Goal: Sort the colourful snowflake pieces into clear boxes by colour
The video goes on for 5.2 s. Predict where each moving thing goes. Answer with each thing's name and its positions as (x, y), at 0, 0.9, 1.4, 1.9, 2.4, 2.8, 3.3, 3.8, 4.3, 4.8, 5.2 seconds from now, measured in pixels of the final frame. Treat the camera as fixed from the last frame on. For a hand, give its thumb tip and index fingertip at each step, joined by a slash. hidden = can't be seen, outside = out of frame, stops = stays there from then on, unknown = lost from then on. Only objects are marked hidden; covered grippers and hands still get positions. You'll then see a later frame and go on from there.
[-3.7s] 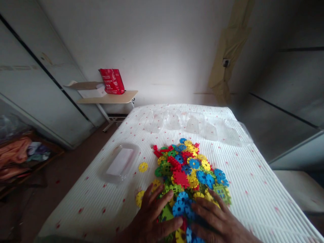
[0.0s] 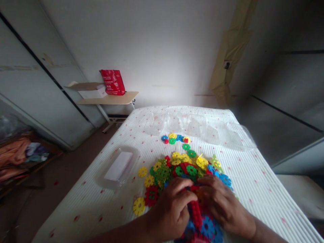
pile of colourful snowflake pieces: (186, 192) (188, 199) (186, 201) (185, 205) (188, 210) (188, 207) (187, 205) (187, 207) (187, 209) (187, 200) (185, 176)
left hand: (183, 205)/(198, 202) (172, 160)/(167, 153) (171, 147)/(174, 147) (176, 138)/(179, 135) (189, 180)/(185, 160) (189, 184)/(187, 166) (177, 197)/(186, 191) (167, 223)/(178, 210) outside/(170, 220) outside/(191, 225) (180, 203)/(190, 186)
right hand: (210, 204)/(199, 193) (182, 157)/(182, 155) (175, 149)/(175, 154) (178, 140)/(179, 141) (191, 175)/(188, 162) (192, 182)/(191, 168) (204, 201)/(198, 189) (215, 210)/(208, 191) outside/(216, 211) outside/(200, 217) (199, 209)/(195, 180)

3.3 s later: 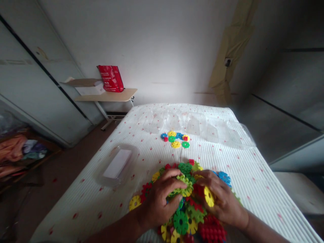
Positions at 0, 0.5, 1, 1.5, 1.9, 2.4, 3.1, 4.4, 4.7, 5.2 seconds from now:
pile of colourful snowflake pieces: (186, 202) (186, 204) (186, 206) (186, 197) (185, 174) (188, 169) (188, 161) (184, 170) (183, 167) (182, 170)
left hand: (177, 194)/(185, 189) (166, 220)/(178, 208) outside/(170, 218) outside/(190, 222) (180, 200)/(189, 184) (157, 214)/(167, 184) (174, 195)/(175, 171) (175, 141)/(176, 134) (176, 139)/(175, 133) (174, 146)/(176, 141)
right hand: (203, 198)/(197, 187) (214, 206)/(207, 188) outside/(215, 208) outside/(199, 214) (198, 205)/(195, 177) (203, 237)/(192, 204) (183, 191)/(176, 185) (183, 151)/(179, 138) (175, 145)/(176, 134) (176, 154)/(175, 146)

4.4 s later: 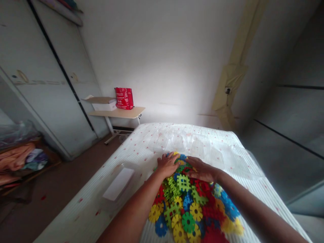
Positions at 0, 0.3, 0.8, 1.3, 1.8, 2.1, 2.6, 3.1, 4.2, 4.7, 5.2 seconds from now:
pile of colourful snowflake pieces: (188, 199) (187, 195) (186, 199) (188, 196) (188, 196) (188, 196) (184, 197) (187, 202) (190, 220) (191, 222) (189, 214)
left hand: (180, 163)/(180, 155) (180, 162)/(179, 154) (178, 169)/(180, 164) (178, 156)/(182, 151) (176, 153)/(180, 152) (173, 153)/(179, 149) (170, 165)/(174, 162) (179, 170)/(182, 167) (172, 178)/(172, 171) (168, 173)/(172, 168) outside/(193, 232)
right hand: (187, 176)/(183, 161) (179, 168)/(180, 156) (180, 178)/(179, 170) (199, 154)/(196, 154) (200, 157)/(195, 157) (201, 159)/(195, 154) (188, 164)/(186, 162) (188, 169)/(188, 170) (209, 184)/(204, 177) (228, 173)/(217, 169) outside

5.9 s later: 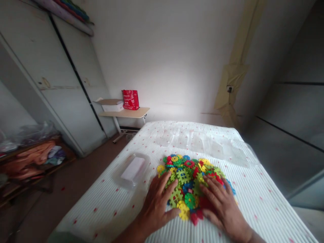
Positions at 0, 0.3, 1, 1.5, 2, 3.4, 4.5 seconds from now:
solid green square piece: (200, 185) (200, 185) (200, 185) (200, 192) (200, 184) (190, 179) (186, 178)
left hand: (177, 212)/(177, 183) (168, 203)/(167, 180) (164, 183)/(165, 170) (169, 165)/(172, 161) (168, 165)/(172, 164) (167, 165)/(169, 162) (167, 164)/(169, 162)
right hand: (205, 212)/(200, 188) (213, 195)/(210, 178) (215, 192)/(212, 177) (200, 196)/(197, 180) (203, 186)/(205, 190) (193, 186)/(186, 168) (188, 188)/(183, 169)

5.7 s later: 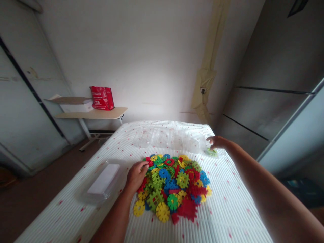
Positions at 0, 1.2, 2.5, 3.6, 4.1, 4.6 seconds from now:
green lattice piece: (195, 166) (192, 159) (213, 151) hidden hidden hidden
round green lattice piece: (183, 180) (183, 180) (182, 183) (202, 156) (213, 146) hidden
right hand: (212, 148)/(207, 141) (195, 159)/(193, 156) (186, 176)/(182, 161) (203, 161)/(199, 150) (216, 150)/(210, 142) (205, 152)/(200, 148)

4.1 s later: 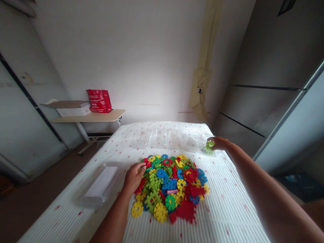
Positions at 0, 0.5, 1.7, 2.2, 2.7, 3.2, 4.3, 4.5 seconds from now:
right hand: (213, 148)/(207, 141) (202, 151)/(197, 147) (194, 161)/(190, 161) (196, 176)/(193, 173) (189, 184)/(185, 172) (190, 179)/(185, 166) (187, 178)/(183, 167) (187, 178)/(183, 168)

